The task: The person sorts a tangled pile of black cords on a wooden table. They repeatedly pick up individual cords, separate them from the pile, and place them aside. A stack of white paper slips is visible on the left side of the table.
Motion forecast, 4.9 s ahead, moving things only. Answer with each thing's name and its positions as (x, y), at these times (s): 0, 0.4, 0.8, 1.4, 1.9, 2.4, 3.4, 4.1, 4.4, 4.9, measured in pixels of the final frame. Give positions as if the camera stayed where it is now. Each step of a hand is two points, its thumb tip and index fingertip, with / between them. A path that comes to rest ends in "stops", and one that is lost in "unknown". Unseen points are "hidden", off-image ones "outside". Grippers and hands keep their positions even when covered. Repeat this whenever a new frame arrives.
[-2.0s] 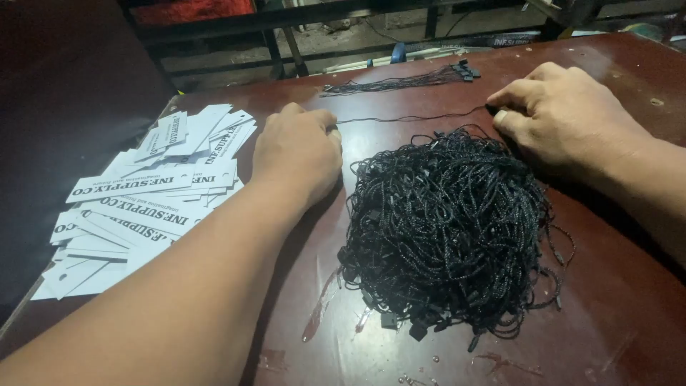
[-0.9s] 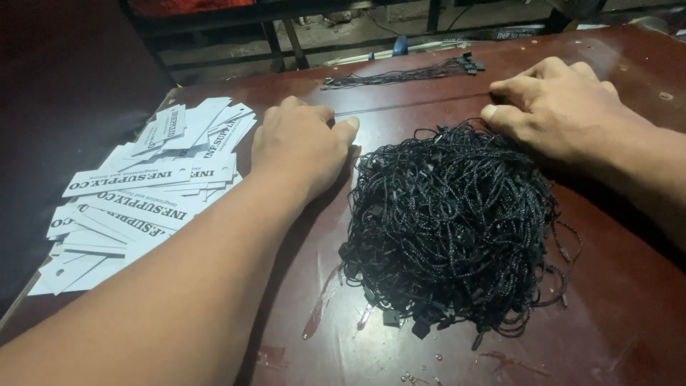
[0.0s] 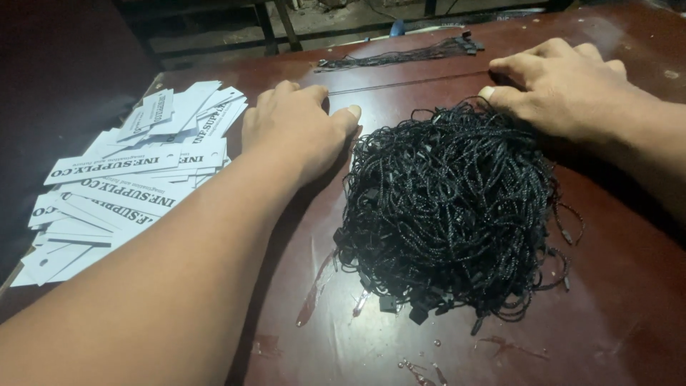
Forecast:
black cord with plastic tag fastener: (407, 83) (406, 82) (408, 81) (406, 78) (400, 64) (401, 60) hidden hidden hidden hidden
black cord with plastic tag fastener: hidden hidden hidden hidden hidden hidden hidden (465, 97) (465, 95) (470, 21)
left hand: (353, 110)/(328, 102) (352, 111)/(328, 106) (355, 109)/(328, 103) (362, 103)/(327, 99) (366, 74)/(312, 79) (367, 74)/(324, 67) (363, 101)/(335, 72) (367, 75)/(363, 63) (459, 51)/(439, 37) outside/(451, 21)
right hand: (481, 89)/(490, 64) (480, 90)/(489, 63) (481, 89)/(490, 61) (480, 84)/(487, 60) (467, 77)/(456, 78) (458, 77)/(455, 66) (463, 112)/(459, 108) (469, 87)/(476, 81) (465, 71)/(476, 77) (523, 34)/(495, 13)

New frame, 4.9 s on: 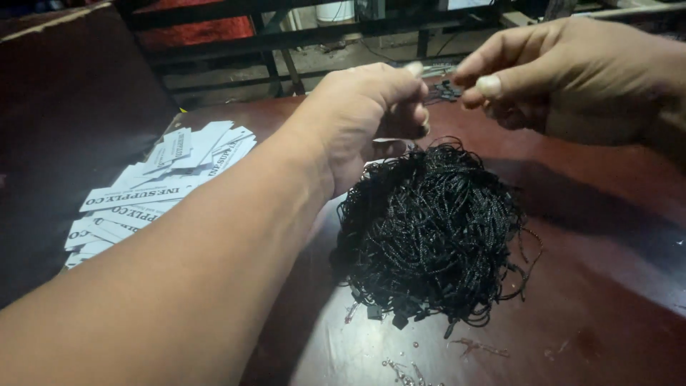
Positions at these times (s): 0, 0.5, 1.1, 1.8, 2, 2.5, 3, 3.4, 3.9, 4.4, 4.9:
black cord with plastic tag fastener: (437, 88) (455, 53) (403, 136) (392, 131) (397, 131) (397, 131) (396, 127) (395, 114) (394, 111) (395, 109) hidden
left hand: (422, 70)/(421, 90) (419, 64)/(421, 82) (340, 123)/(342, 128) (321, 148)/(323, 133) (325, 150)/(328, 143) (326, 150)/(322, 134) (339, 147)/(323, 136) (344, 132)/(326, 124) (348, 125)/(326, 121) (347, 125)/(327, 122) (348, 128)/(313, 102)
right hand: (480, 97)/(458, 80) (496, 35)/(501, 38) (457, 112)/(457, 119) (467, 126)/(459, 114) (467, 127)/(463, 116) (478, 124)/(474, 116) (472, 122)/(465, 113) (467, 112)/(460, 106) (448, 117)/(456, 102) (445, 117)/(455, 98) (460, 127)/(457, 120)

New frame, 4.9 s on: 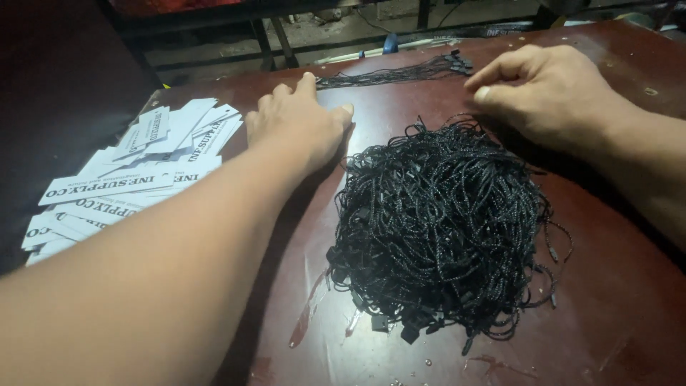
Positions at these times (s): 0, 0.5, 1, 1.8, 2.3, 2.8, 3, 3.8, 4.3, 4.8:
black cord with plastic tag fastener: hidden hidden (453, 104) (406, 108) (411, 111) (409, 109) (407, 106) (400, 85) (398, 81) hidden
left hand: (345, 103)/(305, 73) (354, 127)/(329, 101) (441, 42)/(436, 58) (314, 107)/(322, 105) (343, 126)/(334, 119) (349, 127)/(328, 122) (348, 127)/(323, 128) (355, 100)/(322, 95) (357, 96)/(322, 88) (350, 109)/(312, 68)
right hand: (472, 101)/(468, 93) (477, 134)/(442, 126) (479, 72)/(489, 70) (493, 73)/(493, 85) (497, 99)/(486, 94) (488, 103)/(488, 96) (476, 105)/(479, 99) (465, 105)/(455, 104) (464, 101)/(451, 93) (489, 76)/(502, 44)

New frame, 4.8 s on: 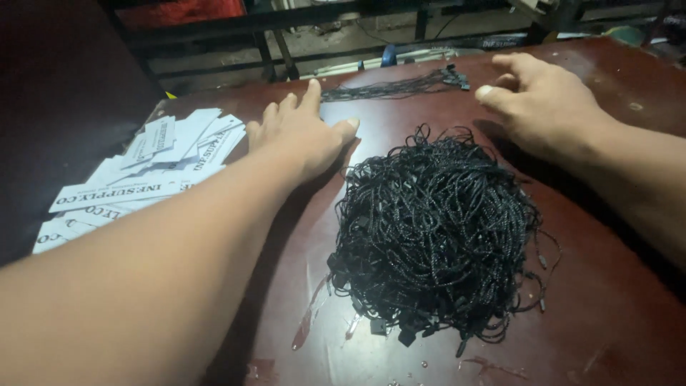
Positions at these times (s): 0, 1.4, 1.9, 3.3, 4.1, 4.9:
left hand: (349, 121)/(313, 81) (351, 154)/(336, 137) (444, 166)/(393, 112) (363, 171)/(337, 147) (360, 173)/(333, 143) (365, 162)/(339, 147)
right hand: (482, 91)/(493, 61) (535, 141)/(531, 152) (539, 142)/(532, 148) (560, 184)/(584, 135) (565, 191)/(594, 142) (555, 188)/(595, 141)

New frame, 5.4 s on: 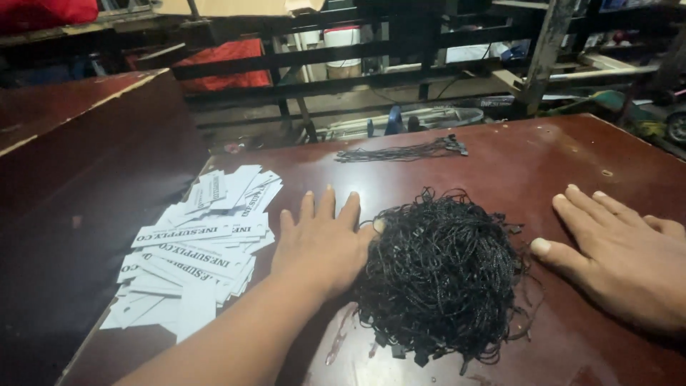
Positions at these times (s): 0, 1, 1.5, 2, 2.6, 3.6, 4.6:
tangled pile of black cords: (438, 277) (438, 277) (438, 277) (438, 277) (438, 277) (450, 271) (459, 261)
left hand: (377, 219)/(355, 195) (421, 252)/(403, 201) (395, 228)/(380, 201) (387, 217)/(371, 204) (384, 218)/(372, 212) (407, 244)/(381, 247) (418, 254)/(413, 211)
right hand: (535, 243)/(559, 198) (523, 238)/(498, 214) (529, 222)/(534, 232) (552, 202)/(553, 216) (561, 206)/(548, 199) (538, 217)/(532, 222) (539, 213)/(518, 205)

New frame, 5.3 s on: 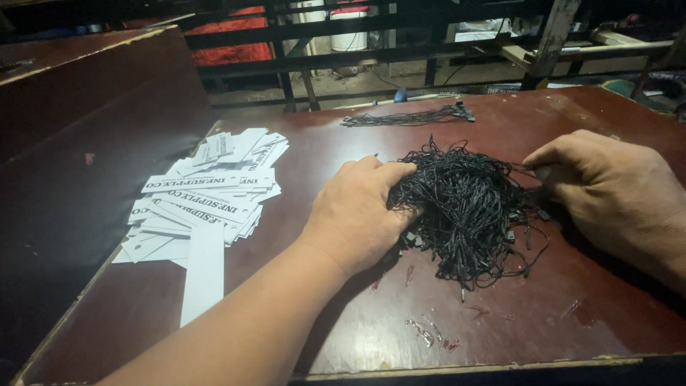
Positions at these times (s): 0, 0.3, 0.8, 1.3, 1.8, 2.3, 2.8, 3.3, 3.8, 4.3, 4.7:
black cord with plastic tag fastener: (518, 165) (512, 165) (515, 164) (519, 167) (519, 169) (517, 169) (502, 166) (477, 170) (514, 169) (522, 153) (489, 156)
tangled pile of black cords: (457, 213) (456, 214) (455, 214) (457, 213) (458, 213) (456, 213) (432, 224) stops
left hand: (418, 209)/(414, 172) (416, 207)/(414, 170) (416, 209)/(413, 171) (427, 204)/(413, 172) (419, 196)/(410, 163) (444, 231)/(428, 174) (427, 194)/(451, 139) (479, 183)/(480, 192) (485, 147)/(503, 93) (521, 159)/(498, 165) (415, 175)/(424, 179)
right hand: (544, 176)/(528, 163) (547, 179)/(519, 166) (548, 172)/(524, 161) (538, 171)/(535, 158) (539, 173)/(531, 160) (535, 172)/(529, 177) (514, 168)/(505, 168) (481, 175)/(484, 176) (503, 164)/(508, 174) (536, 139)/(542, 147) (536, 149)/(541, 145)

